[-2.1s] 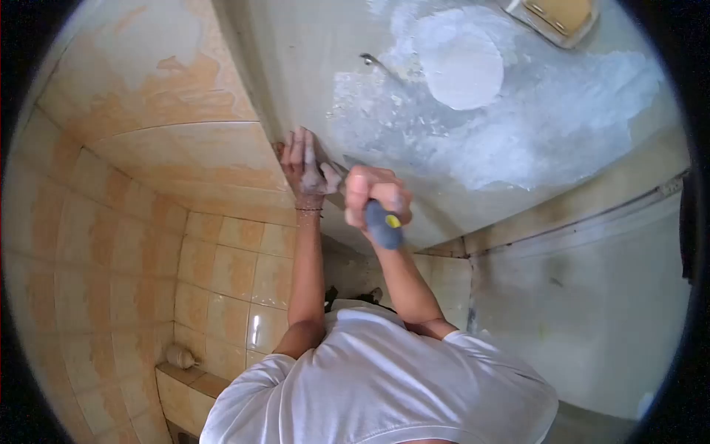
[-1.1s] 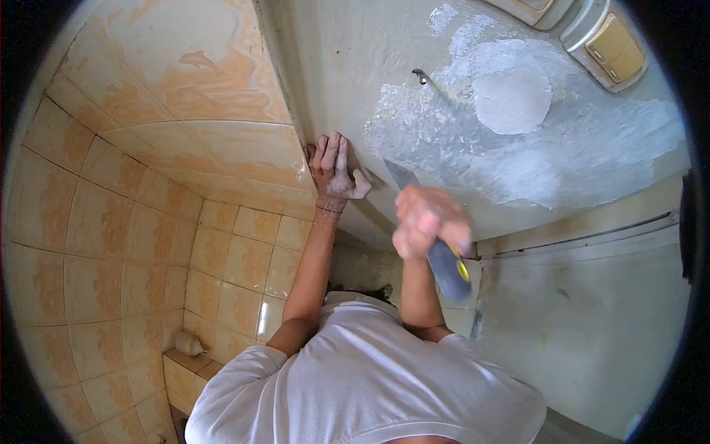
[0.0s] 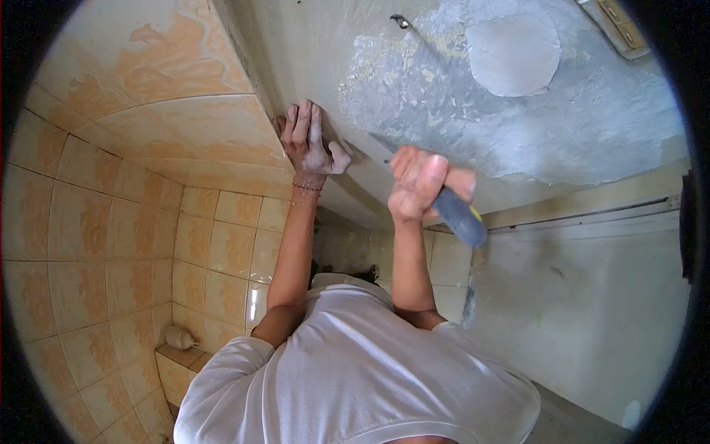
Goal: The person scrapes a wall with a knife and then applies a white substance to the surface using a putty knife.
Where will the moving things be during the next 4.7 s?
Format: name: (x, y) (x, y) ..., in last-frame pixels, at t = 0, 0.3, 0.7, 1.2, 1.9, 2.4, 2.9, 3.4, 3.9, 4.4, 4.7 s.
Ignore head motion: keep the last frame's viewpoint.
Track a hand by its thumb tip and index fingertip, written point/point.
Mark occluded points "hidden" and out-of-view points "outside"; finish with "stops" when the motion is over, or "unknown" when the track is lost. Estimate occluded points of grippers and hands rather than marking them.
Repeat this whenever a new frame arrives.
putty knife with gray and yellow handle: (430, 190) (424, 212) (430, 219) (419, 216) (459, 216) (472, 233) (453, 221) (446, 201) (458, 220) (452, 228) (473, 236)
right hand: (427, 174)/(430, 194) (409, 178)/(423, 193) (399, 186)/(405, 209) (412, 169)/(414, 187) (483, 220)/(475, 213) (472, 210)/(490, 208) (474, 195)/(461, 205) (463, 168)/(452, 182) (463, 183)/(444, 199) (472, 193)/(466, 199) (505, 215)/(487, 218)

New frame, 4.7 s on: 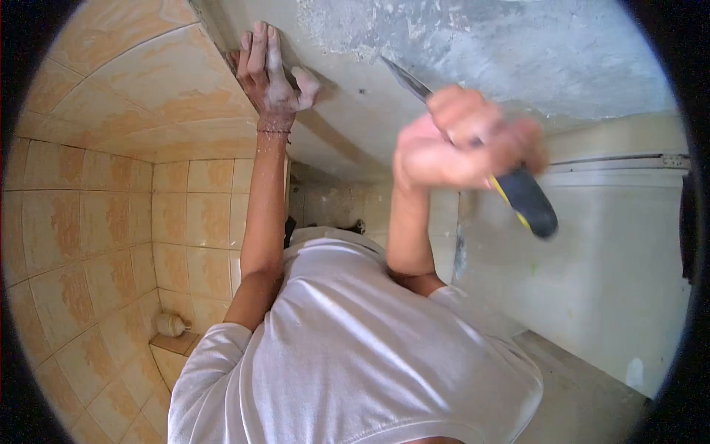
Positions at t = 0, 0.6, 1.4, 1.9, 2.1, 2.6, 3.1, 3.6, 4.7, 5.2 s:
putty knife with gray and yellow handle: (483, 150) (479, 149) (471, 150) (442, 138) (419, 104) (451, 125) (442, 122) (384, 91) (394, 94) (396, 109)
right hand: (523, 119)/(496, 130) (517, 124)/(507, 136) (499, 120)/(490, 133) (463, 91)/(462, 110) (435, 82)/(439, 99) (471, 93)/(462, 114) (462, 89)/(464, 104) (391, 53)/(399, 70) (405, 42)/(402, 69) (375, 55)/(372, 101)

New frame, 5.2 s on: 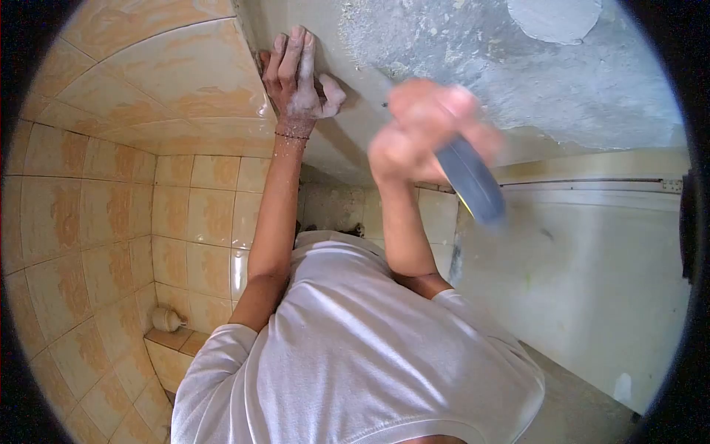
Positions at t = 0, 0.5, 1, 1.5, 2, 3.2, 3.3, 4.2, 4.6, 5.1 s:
putty knife with gray and yellow handle: (444, 144) (454, 162) (436, 141) (421, 149) (430, 139) (430, 129) (455, 135) (468, 141) (439, 135) (441, 123)
left hand: (325, 75)/(310, 37) (336, 75)/(308, 35) (338, 79)/(308, 37) (341, 71)/(306, 33) (330, 78)/(315, 38) (336, 81)/(308, 33) (332, 78)/(306, 32) (337, 88)/(309, 36) (326, 83)/(308, 36) (326, 84)/(310, 37)
right hand: (437, 93)/(416, 129) (454, 99)/(438, 127) (441, 93)/(443, 113) (422, 94)/(402, 131) (450, 95)/(441, 114) (464, 90)/(447, 110) (484, 89)/(472, 109) (494, 122)/(479, 143) (428, 73)/(422, 119) (433, 70)/(433, 97)

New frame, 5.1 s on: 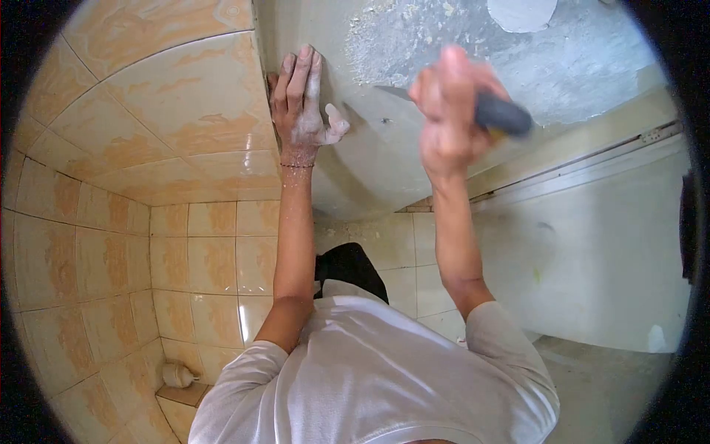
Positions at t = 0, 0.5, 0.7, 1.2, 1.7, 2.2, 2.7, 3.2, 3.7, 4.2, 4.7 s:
putty knife with gray and yellow handle: (459, 107) (465, 120) (471, 139) (472, 160) (444, 106) (436, 91) (457, 114) (481, 138) (465, 134) (457, 129) (463, 111)
right hand: (446, 61)/(447, 86) (458, 86)/(462, 111) (448, 96)/(459, 118) (453, 151)/(464, 169) (434, 60)/(424, 85) (440, 46)/(437, 89) (464, 71)/(456, 105) (465, 90)/(465, 121) (485, 112)/(467, 123) (451, 114)/(457, 113) (490, 72)/(474, 107)

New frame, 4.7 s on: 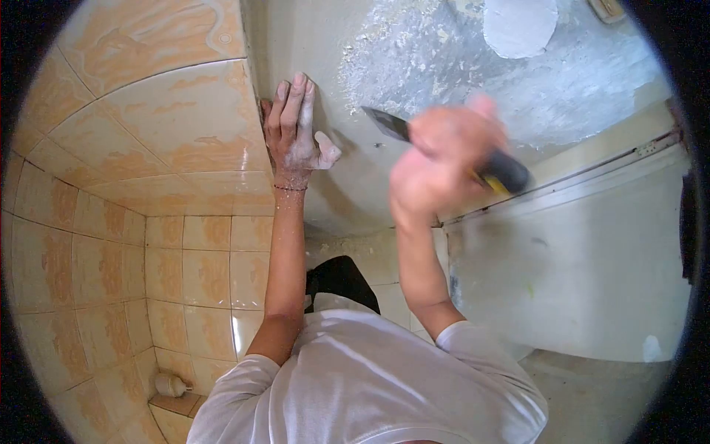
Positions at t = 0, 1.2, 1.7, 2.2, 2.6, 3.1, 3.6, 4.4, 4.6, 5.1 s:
putty knife with gray and yellow handle: (453, 149) (480, 154) (439, 130) (455, 137) (424, 145) (461, 140) (469, 175) (461, 185) (449, 172) (444, 173)
right hand: (482, 109)/(465, 143) (526, 111)/(502, 155) (483, 99)/(459, 133) (495, 102)/(474, 139) (481, 115)/(453, 148) (521, 122)/(491, 155) (457, 123)/(451, 141) (458, 133)/(450, 169) (464, 130)/(448, 163) (437, 143)/(442, 162)

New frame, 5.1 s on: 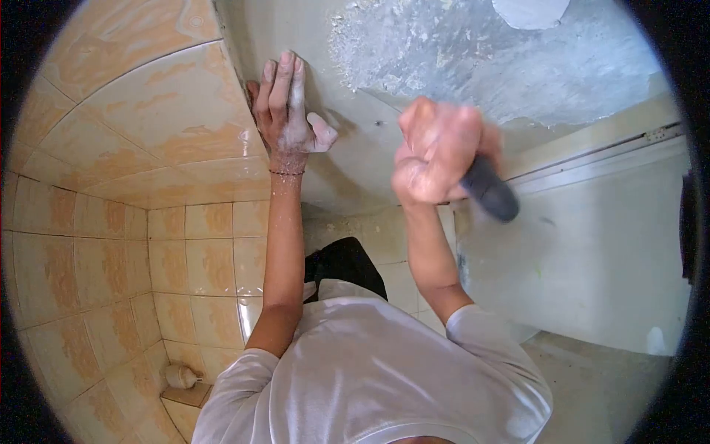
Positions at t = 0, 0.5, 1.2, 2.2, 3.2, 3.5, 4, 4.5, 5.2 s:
putty knife with gray and yellow handle: (453, 157) (467, 156) (480, 164) (501, 176) (504, 161) (511, 167) (520, 149) (456, 92) (454, 136)
left hand: (323, 112)/(296, 62) (337, 120)/(297, 62) (323, 110)/(297, 59) (326, 113)/(296, 61) (337, 120)/(294, 62) (339, 118)/(293, 60) (339, 116)/(294, 60) (330, 113)/(296, 63) (318, 110)/(294, 64)
right hand: (444, 122)/(449, 143) (445, 114)/(452, 137) (450, 112)/(460, 142) (526, 147)/(500, 172) (510, 99)/(493, 142) (514, 93)/(496, 129) (533, 89)/(522, 126) (450, 39)/(448, 80) (501, 113)/(477, 131)

